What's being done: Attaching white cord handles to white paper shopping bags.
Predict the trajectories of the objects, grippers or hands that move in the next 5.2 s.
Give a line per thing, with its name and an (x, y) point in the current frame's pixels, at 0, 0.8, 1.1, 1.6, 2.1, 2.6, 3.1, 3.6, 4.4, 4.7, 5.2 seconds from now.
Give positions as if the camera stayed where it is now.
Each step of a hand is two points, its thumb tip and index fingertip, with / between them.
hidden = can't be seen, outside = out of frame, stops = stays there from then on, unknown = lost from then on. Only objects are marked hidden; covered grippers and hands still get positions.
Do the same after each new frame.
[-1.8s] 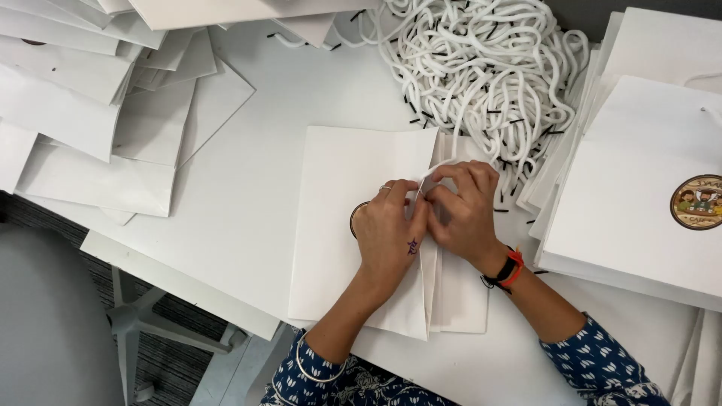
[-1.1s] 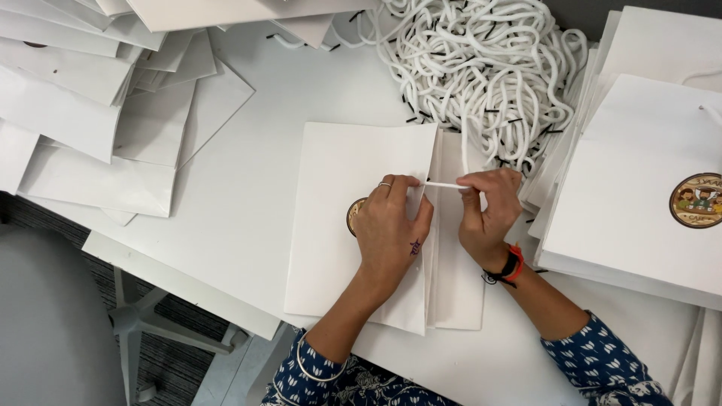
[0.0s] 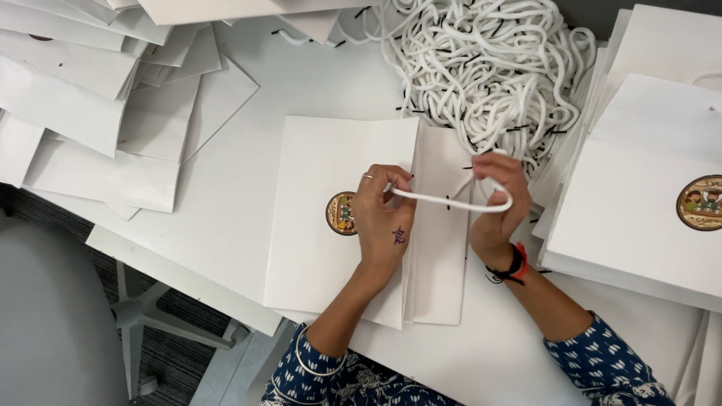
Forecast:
white paper bag with round logo: (367, 220) (366, 221) (365, 220) (364, 219) (363, 220) (362, 221) (359, 220) (361, 220) (356, 208) (362, 207) (367, 206)
white cord handle with black tips: (479, 208) (450, 249) (457, 235) (444, 189) (406, 174) (423, 208) (435, 214) (423, 192) (419, 177) stops
left hand: (408, 194)/(405, 190) (409, 205)/(425, 201) (432, 210)/(442, 185) (444, 201)/(435, 186) (385, 183)/(388, 157) (399, 201)/(420, 202) (408, 206)/(425, 211) (393, 182)/(394, 172) (399, 216)/(393, 223) (415, 207)/(411, 207) (405, 239)/(408, 219)
right hand: (501, 193)/(478, 170) (447, 192)/(452, 188) (455, 183)/(454, 174) (449, 197)/(455, 197) (455, 175)/(452, 151) (429, 197)/(428, 192) (422, 211)/(430, 184) (432, 204)/(433, 191) (442, 209)/(443, 201) (431, 228)/(420, 221) (422, 235)/(422, 229)

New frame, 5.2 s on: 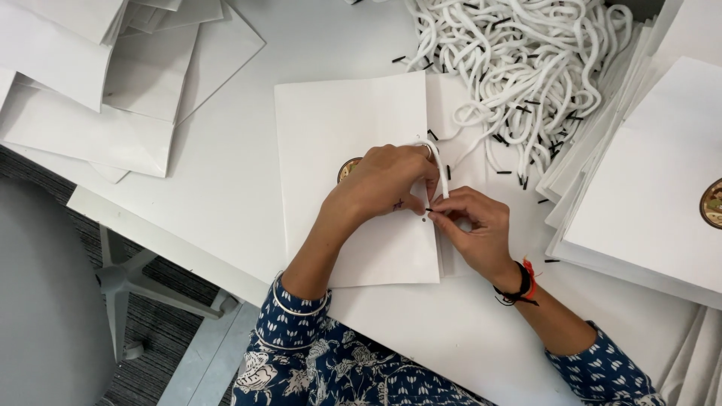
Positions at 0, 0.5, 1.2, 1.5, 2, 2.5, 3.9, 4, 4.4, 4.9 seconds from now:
left hand: (416, 216)/(422, 196) (419, 224)/(428, 199) (418, 216)/(425, 191) (414, 225)/(429, 189) (419, 224)/(426, 190) (420, 219)/(426, 190) (415, 228)/(422, 195) (415, 230)/(424, 194) (415, 229)/(423, 193) (423, 237)/(417, 195)
right hand: (433, 213)/(434, 207) (445, 208)/(442, 206) (437, 214)/(443, 200) (432, 218)/(434, 200) (433, 219)/(436, 199) (429, 221)/(435, 202) (432, 223)/(429, 208) (431, 225)/(427, 207) (426, 227)/(430, 217) (432, 224)/(437, 223)

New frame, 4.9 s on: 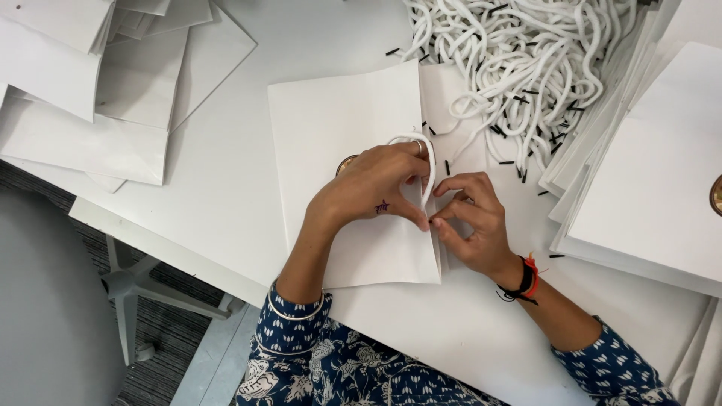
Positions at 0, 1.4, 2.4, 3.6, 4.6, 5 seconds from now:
white paper bag with round logo: (376, 174) (383, 175) (382, 173) (382, 178) (387, 177) (392, 172)
white cord handle with black tips: (430, 151) (419, 137) (396, 107) (400, 111) (396, 109) (391, 104)
left hand: (424, 234)/(417, 191) (428, 165)/(419, 135) (419, 179)/(411, 112) (428, 205)/(437, 132) (395, 190)/(430, 121) (412, 178)/(431, 113)
right hand: (433, 220)/(438, 219) (437, 208)/(433, 200) (441, 200)/(439, 190) (451, 184)/(452, 176) (467, 183)/(460, 175) (469, 184)/(461, 164)

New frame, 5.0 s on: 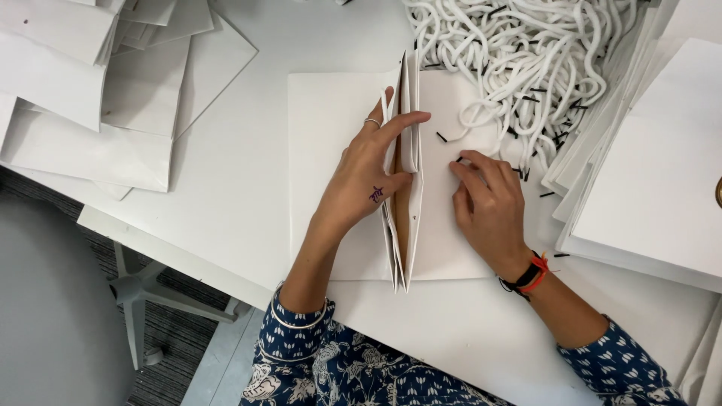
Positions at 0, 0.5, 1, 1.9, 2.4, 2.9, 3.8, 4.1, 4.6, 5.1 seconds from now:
white cord handle with black tips: (489, 142) (491, 145) (488, 143) (455, 139) (457, 140) (458, 140) (445, 138) (444, 151) (479, 190) (476, 175)
left hand: (407, 181)/(424, 116) (397, 169)/(417, 114) (383, 157)/(400, 104) (416, 137)/(410, 113) (419, 134)/(413, 119) (423, 137)/(416, 125) (429, 138)/(402, 136) (428, 141)/(406, 131) (426, 136)/(408, 127) (427, 135)/(408, 124)
right hand: (465, 185)/(456, 166) (476, 179)/(463, 166) (468, 181)/(457, 180) (433, 129)/(428, 123) (437, 127)/(438, 126) (441, 127)/(440, 123) (434, 133)/(432, 126) (432, 143)/(429, 129) (469, 238)/(486, 245) (497, 176)/(491, 172)

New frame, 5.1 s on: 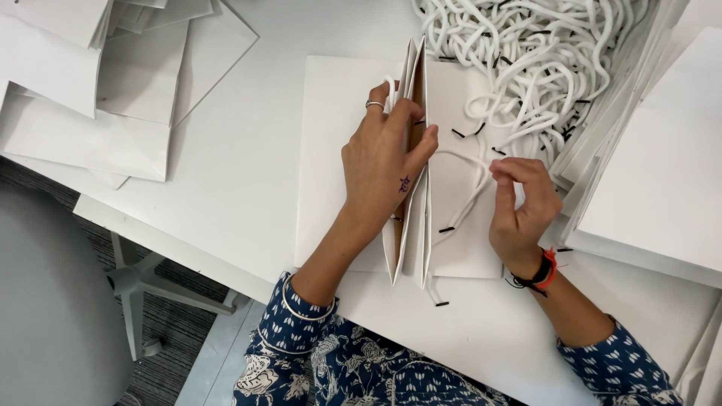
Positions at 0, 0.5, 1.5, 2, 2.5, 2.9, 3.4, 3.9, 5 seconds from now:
white cord handle with black tips: (391, 88) (391, 87) (393, 88) (398, 93) (398, 112) (414, 133) (402, 154) (406, 160) (423, 158)
white cord handle with black tips: (483, 169) (480, 167) (483, 165) (477, 168) (472, 174) (459, 180) (455, 180) (457, 182) (472, 170)
left hand: (433, 128)/(414, 116) (435, 128)/(415, 117) (439, 130)/(415, 119) (458, 171)/(432, 106) (448, 220)/(429, 95) (422, 207)/(432, 161) (428, 223)/(425, 197) (424, 217)/(414, 205) (436, 216)/(424, 197)
right hand: (505, 170)/(499, 165) (472, 221)/(462, 221) (459, 213)/(452, 206) (447, 220)/(451, 212) (456, 205)/(453, 196) (438, 216)/(434, 211) (439, 214)/(436, 209) (436, 217)/(439, 206) (435, 229)/(442, 206)

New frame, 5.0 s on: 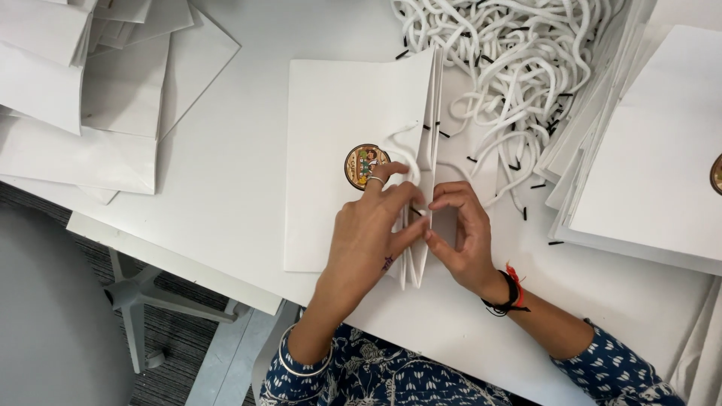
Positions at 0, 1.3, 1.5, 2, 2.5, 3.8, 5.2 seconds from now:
white paper bag with round logo: (382, 167) (271, 153) (369, 101) (712, 81) outside (721, 93) (721, 93)
white cord handle with black tips: (411, 164) (319, 179) (367, 70) outside outside outside outside
white cord handle with black tips: (461, 173) (578, 116) (607, 102) outside outside hidden hidden
white paper bag with round logo: hidden hidden hidden hidden hidden outside (374, 212)
left hand: (427, 220)/(414, 203) (210, 288)/(133, 241) (296, 188)/(233, 129) (598, 77)/(577, 31) (662, 114)/(629, 18) outside (490, 292)/(496, 283)
right hand: (428, 233)/(433, 209) (471, 179)/(481, 150) (446, 196)/(451, 171) (427, 191)/(440, 158) (416, 203)/(423, 164) (444, 156)/(452, 130) (490, 136)/(482, 119)

